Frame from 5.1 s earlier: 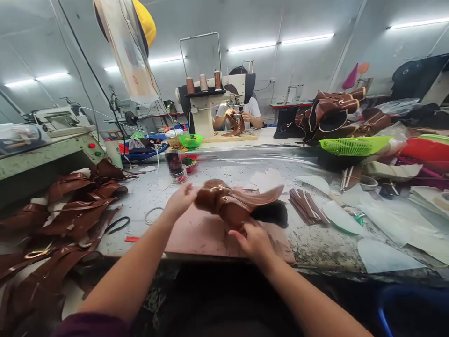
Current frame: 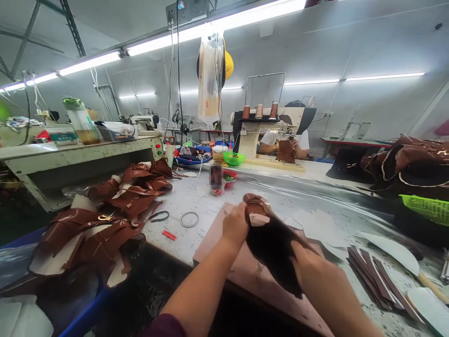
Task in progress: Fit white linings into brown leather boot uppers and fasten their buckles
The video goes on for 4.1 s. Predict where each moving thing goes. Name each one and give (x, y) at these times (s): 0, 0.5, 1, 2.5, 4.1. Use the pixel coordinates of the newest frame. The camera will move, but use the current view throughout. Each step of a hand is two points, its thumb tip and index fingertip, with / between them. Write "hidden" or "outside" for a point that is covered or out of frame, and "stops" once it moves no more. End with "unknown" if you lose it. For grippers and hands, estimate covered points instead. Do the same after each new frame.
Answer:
brown boot upper with black lining: (270, 239) (301, 241) (295, 241) (264, 231) (272, 242)
left hand: (246, 215)/(247, 211) (281, 206)/(275, 203) (274, 204)/(266, 201) (238, 227)/(246, 229) (254, 276)/(251, 274)
right hand: (296, 259)/(286, 255) (317, 229)/(315, 218) (308, 222)/(307, 230) (269, 250)/(267, 243) (280, 285)/(284, 283)

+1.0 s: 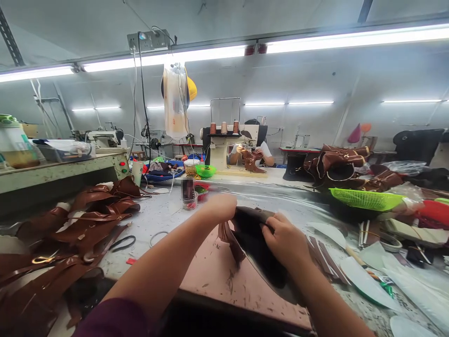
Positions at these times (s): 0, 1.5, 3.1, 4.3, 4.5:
brown boot upper with black lining: (256, 243) (233, 240) (243, 250) (239, 240) (240, 246)
left hand: (237, 212)/(231, 211) (210, 241)/(218, 242) (229, 289)/(225, 287) (221, 290)/(231, 293) (204, 286)/(211, 289)
right hand: (264, 224)/(264, 231) (238, 258)/(236, 251) (252, 290)/(255, 288) unknown

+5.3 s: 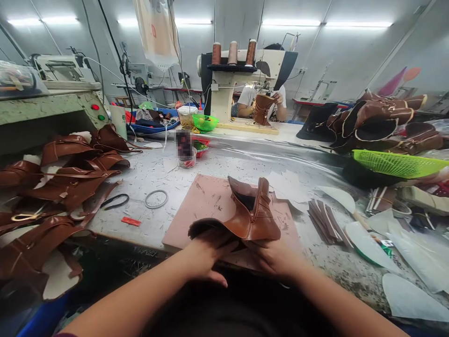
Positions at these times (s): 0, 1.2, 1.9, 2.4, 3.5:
brown boot upper with black lining: (246, 217) (251, 210) (267, 202) (266, 217) (266, 216)
left hand: (227, 289)/(237, 243) (237, 249)/(232, 233) (247, 221)/(247, 224) (259, 257)/(264, 245) unknown
right hand: (260, 257)/(241, 243) (235, 226)/(232, 209) (267, 228)/(253, 208) (266, 235)/(256, 225) (267, 251)/(253, 234)

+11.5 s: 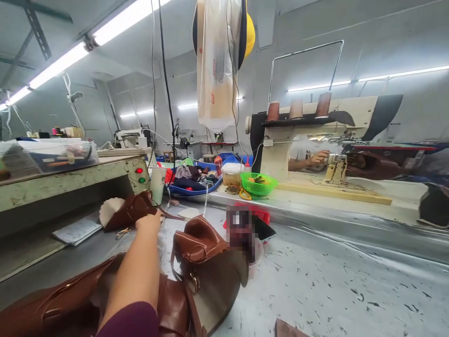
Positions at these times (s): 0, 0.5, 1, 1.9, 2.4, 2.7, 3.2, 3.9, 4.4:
brown boot upper with pale inside: (130, 211) (90, 215) hidden hidden hidden hidden hidden hidden hidden
left hand: (171, 212)/(169, 207) (19, 178)/(39, 160) unknown

